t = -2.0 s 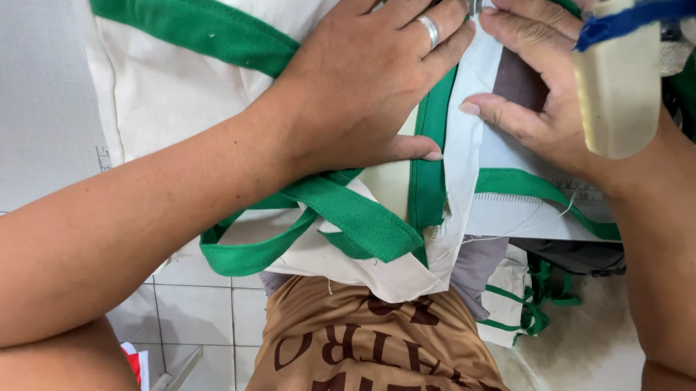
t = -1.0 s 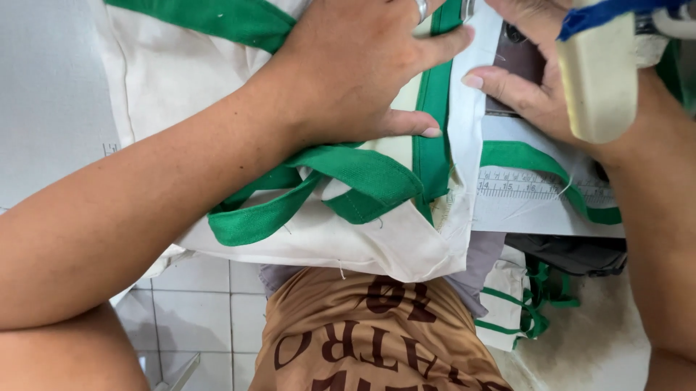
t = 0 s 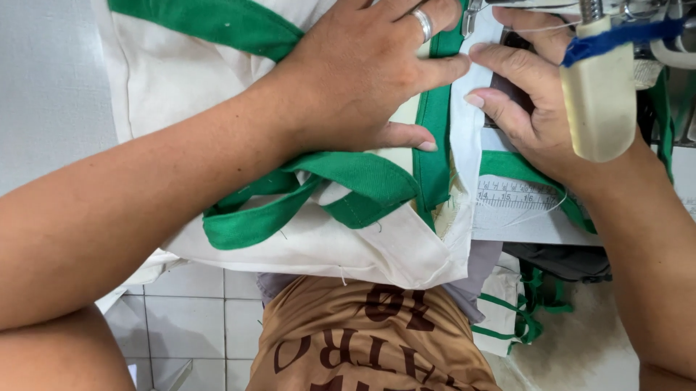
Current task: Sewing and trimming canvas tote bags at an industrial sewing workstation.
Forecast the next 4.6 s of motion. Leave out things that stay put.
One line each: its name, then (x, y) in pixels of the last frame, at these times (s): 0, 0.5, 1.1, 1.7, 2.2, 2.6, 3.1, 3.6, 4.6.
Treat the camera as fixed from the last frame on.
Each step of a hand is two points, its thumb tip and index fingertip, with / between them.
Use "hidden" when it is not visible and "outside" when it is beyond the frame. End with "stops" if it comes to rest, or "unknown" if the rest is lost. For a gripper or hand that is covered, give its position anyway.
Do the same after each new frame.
white canvas tote bag with green handles: (288, 125) (297, 127) (289, 124) (283, 111) (285, 105) (280, 104) (284, 99) (283, 105) (281, 97)
left hand: (425, 149)/(460, 60) (429, 147)/(463, 47) (424, 146)/(461, 45) (414, 138)/(429, 69) (410, 131)/(438, 86) (412, 172)/(421, 110) (417, 189)/(412, 134) (399, 196)/(432, 140) (402, 173)/(451, 106)
right hand: (469, 96)/(477, 50) (477, 103)/(481, 58) (472, 110)/(477, 51) (476, 142)/(493, 107) (444, 170)/(458, 161) (460, 174)/(465, 161) (448, 192)/(443, 173) (439, 204)/(435, 182) (460, 148)/(472, 57)

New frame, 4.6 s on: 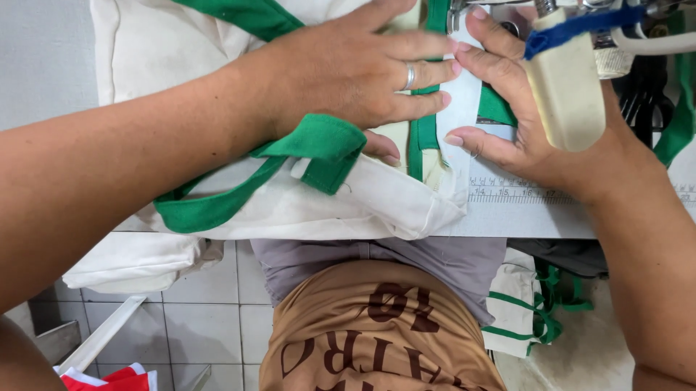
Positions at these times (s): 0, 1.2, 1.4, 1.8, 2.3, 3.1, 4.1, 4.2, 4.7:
white canvas tote bag with green handles: (277, 98) (296, 85) (314, 84) (255, 85) (254, 86) (264, 95) (268, 92) (263, 86) (256, 95)
large black tailor's scissors: (642, 96) (642, 96) (642, 96) (642, 96) (642, 96) (642, 96) (673, 285) (582, 289) (505, 290)
left hand: (399, 166)/(445, 97) (397, 107)/(446, 54) unknown
right hand: (457, 139)/(462, 47) (467, 91)/outside (460, 164)/(428, 155) (424, 248)/(428, 258) (459, 169)/(481, 132) (541, 303)/(514, 249) (658, 374)/(611, 345) (623, 370)/(572, 340) (567, 329)/(507, 341)

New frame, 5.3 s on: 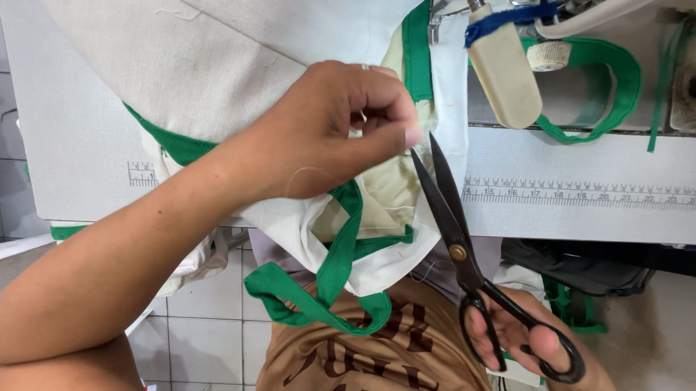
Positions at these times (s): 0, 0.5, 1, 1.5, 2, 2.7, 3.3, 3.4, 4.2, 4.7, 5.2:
white canvas tote bag with green handles: (266, 92) (271, 96) (277, 101) (281, 100) (274, 91) (259, 76) (249, 81) (247, 85) (275, 82) (275, 79) (275, 55)
large black tailor's scissors: (470, 272) (524, 277) (547, 285) (510, 309) (547, 299) (472, 268) (496, 248) (569, 234) (690, 144) stops
left hand: (417, 133)/(396, 157) (415, 317)/(404, 327) (450, 163)/(447, 179) (429, 166)/(414, 180) (463, 274)/(423, 224) (340, 218)/(335, 219) (336, 212)/(352, 205) (366, 236)/(369, 236) (407, 159)/(407, 125) (389, 166)/(403, 117) (390, 165)/(395, 123)
right hand: (544, 320)/(471, 324) (578, 341)/(529, 345) (621, 368)/(534, 344) (549, 344)/(511, 345) (628, 358)/(581, 377) (447, 326)/(487, 296) (469, 286)/(508, 278) (527, 277)/(559, 269) (428, 248)/(406, 235) (448, 239)/(429, 231) (435, 146)/(453, 163)

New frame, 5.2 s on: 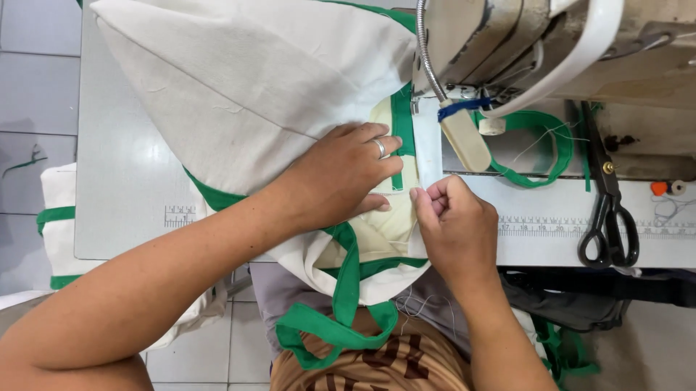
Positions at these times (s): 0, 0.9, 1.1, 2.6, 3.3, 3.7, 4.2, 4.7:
white canvas tote bag with green handles: (288, 125) (282, 141) (282, 143) (287, 152) (285, 156) (293, 149) (291, 146) (295, 142)
left hand: (382, 209)/(385, 175) (399, 221)/(391, 190) (404, 205)/(387, 201) (408, 231)/(415, 158) (415, 205)/(414, 145) (414, 198)/(416, 136) (414, 184)/(411, 121) (418, 172)/(407, 120)
right hand: (417, 193)/(432, 206) (412, 243)/(424, 205) (417, 250)/(414, 222) (424, 259)/(408, 246) (421, 268)/(409, 242) (429, 176)/(426, 135) (427, 177)/(423, 121) (428, 166)/(428, 123)

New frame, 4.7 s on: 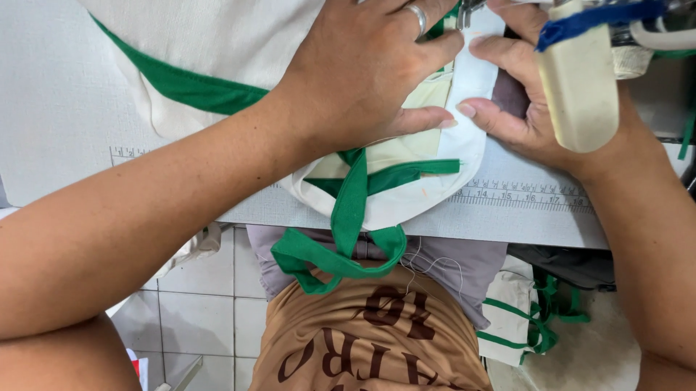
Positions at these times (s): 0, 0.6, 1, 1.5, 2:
white canvas tote bag with green handles: (283, 60) (295, 53) (295, 49) (302, 41) (306, 29)
right hand: (467, 108)/(478, 40) (465, 91)/(466, 53) (477, 81)/(475, 42) (479, 73)/(481, 35) (492, 86)/(473, 75)

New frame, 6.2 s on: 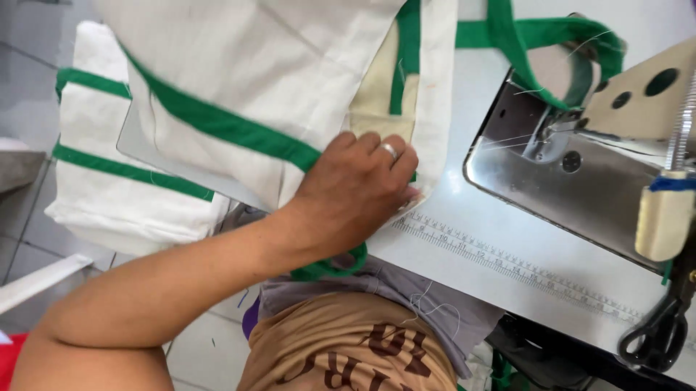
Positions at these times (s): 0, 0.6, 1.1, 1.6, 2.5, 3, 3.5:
white canvas tote bag with green handles: (288, 87) (295, 67) (273, 49) (268, 67) (279, 83) (306, 113) (314, 121)
left hand: (416, 192)/(400, 155) (409, 168)/(405, 189) (393, 175)/(382, 189) (390, 304)/(405, 202) (332, 45)/(315, 58) (377, 71)/(369, 79) (363, 155)/(348, 159)

